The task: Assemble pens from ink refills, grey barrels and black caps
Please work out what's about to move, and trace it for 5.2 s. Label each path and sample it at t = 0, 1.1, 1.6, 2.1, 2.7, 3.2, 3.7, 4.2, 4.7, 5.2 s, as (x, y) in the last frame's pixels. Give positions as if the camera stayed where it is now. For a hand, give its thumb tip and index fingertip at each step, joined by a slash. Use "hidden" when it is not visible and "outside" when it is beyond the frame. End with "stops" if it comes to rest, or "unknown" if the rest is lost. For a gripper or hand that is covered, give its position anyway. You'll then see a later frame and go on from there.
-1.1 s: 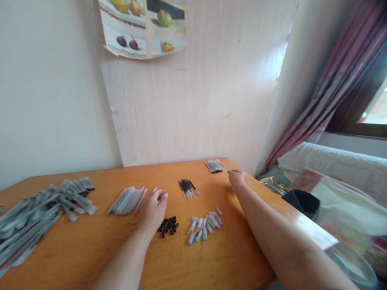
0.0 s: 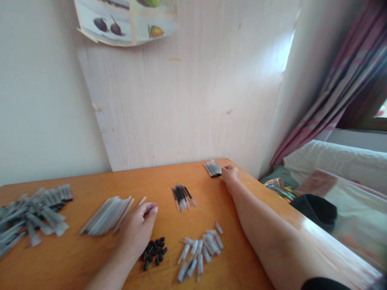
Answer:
grey pen barrel: (141, 201) (141, 201) (141, 201) (141, 201) (141, 201) (141, 201) (141, 201) (141, 204) (141, 206) (145, 208)
left hand: (156, 209)/(156, 206) (157, 208)/(156, 206) (156, 208)/(156, 206) (157, 208)/(156, 206) (157, 208)/(156, 205) (156, 207)/(158, 206) (156, 209)/(158, 208) (145, 206)/(149, 201) (133, 215)/(132, 210) (130, 219)/(134, 214)

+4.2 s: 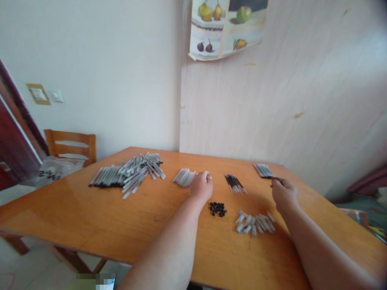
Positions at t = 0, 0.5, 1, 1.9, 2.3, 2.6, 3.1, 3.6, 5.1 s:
grey pen barrel: (202, 177) (201, 178) (204, 181) (222, 176) (212, 173) (211, 176) (211, 176) (212, 177) (218, 178)
black ink refill: hidden hidden hidden hidden (239, 182) (239, 182) (240, 183) (241, 183) (235, 173)
left hand: (209, 178)/(210, 176) (200, 181)/(198, 178) (199, 183)/(199, 181) (228, 178)/(224, 175) (215, 169)/(214, 173) (214, 169)/(213, 173) (215, 170)/(214, 174) (216, 170)/(215, 175) (221, 171)/(224, 171)

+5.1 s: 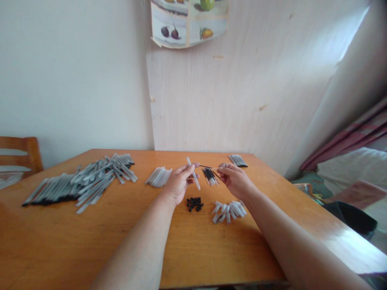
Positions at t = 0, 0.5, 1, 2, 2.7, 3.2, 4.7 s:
grey pen barrel: (193, 173) (194, 172) (193, 172) (199, 181) (200, 179) (202, 179) (199, 175)
black ink refill: (209, 167) (218, 162) (215, 165) (218, 170) (209, 175) hidden hidden
left hand: (194, 166)/(198, 166) (198, 175)/(199, 172) (197, 176)/(197, 173) (203, 183)/(203, 183) (206, 183)/(207, 183) (206, 182)/(207, 181) (203, 178)/(204, 178)
right hand: (220, 170)/(222, 171) (234, 162)/(238, 161) (232, 164)/(235, 162) (234, 161)/(238, 162) (219, 168)/(221, 171) (221, 169)/(221, 173) (212, 189)/(211, 189)

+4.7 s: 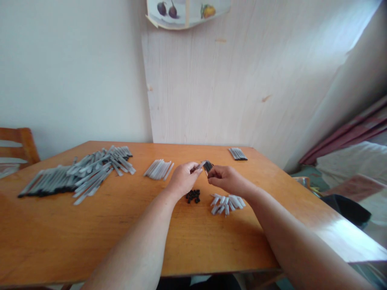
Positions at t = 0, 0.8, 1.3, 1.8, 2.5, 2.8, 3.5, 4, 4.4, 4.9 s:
grey pen barrel: (198, 168) (201, 171) (201, 171) (201, 171) (202, 174) stops
left hand: (202, 170)/(203, 170) (207, 173)/(208, 174) (207, 174)/(208, 174) (208, 174)/(209, 174) (210, 176)/(209, 179) stops
right hand: (211, 181)/(210, 181) (216, 165)/(214, 166) (215, 166)/(213, 167) (215, 167)/(213, 168) (214, 169)/(216, 173) stops

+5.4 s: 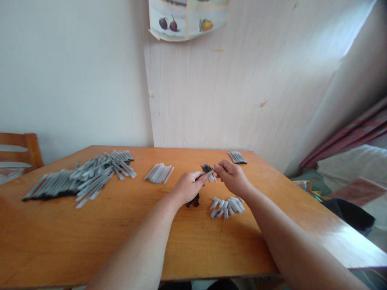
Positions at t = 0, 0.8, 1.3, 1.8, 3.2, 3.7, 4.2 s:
grey pen barrel: (204, 176) (207, 175) (207, 177) (198, 166) (187, 165) (190, 167) (192, 168)
small black cap: hidden hidden hidden (203, 155) (176, 153) (178, 155) (179, 157)
left hand: (208, 177)/(209, 182) (208, 177)/(208, 184) (209, 181)/(210, 183) (200, 171)/(200, 173) (193, 164)/(190, 166) (195, 165)/(192, 168) (197, 166)/(194, 169)
right hand: (216, 167)/(218, 174) (219, 163)/(221, 172) (218, 162)/(221, 173) (213, 175)/(215, 178) (207, 185)/(209, 185) (204, 182)/(205, 183) (205, 180)/(205, 181)

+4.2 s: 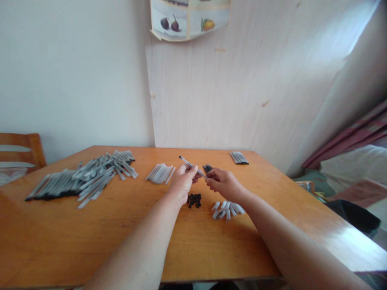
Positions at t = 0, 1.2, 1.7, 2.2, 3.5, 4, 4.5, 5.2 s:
grey pen barrel: (193, 168) (193, 169) (193, 169) (194, 168) (206, 167) (226, 159) (247, 159) (250, 156)
left hand: (198, 167)/(196, 169) (200, 168)/(197, 171) (200, 168)/(197, 172) (200, 168)/(198, 170) (193, 173)/(192, 163) stops
right hand: (207, 180)/(207, 181) (209, 180)/(209, 182) (209, 179)/(209, 181) (206, 180)/(207, 182) (219, 172)/(220, 175) (235, 165)/(234, 169) (249, 163)/(247, 166) (255, 163)/(254, 165)

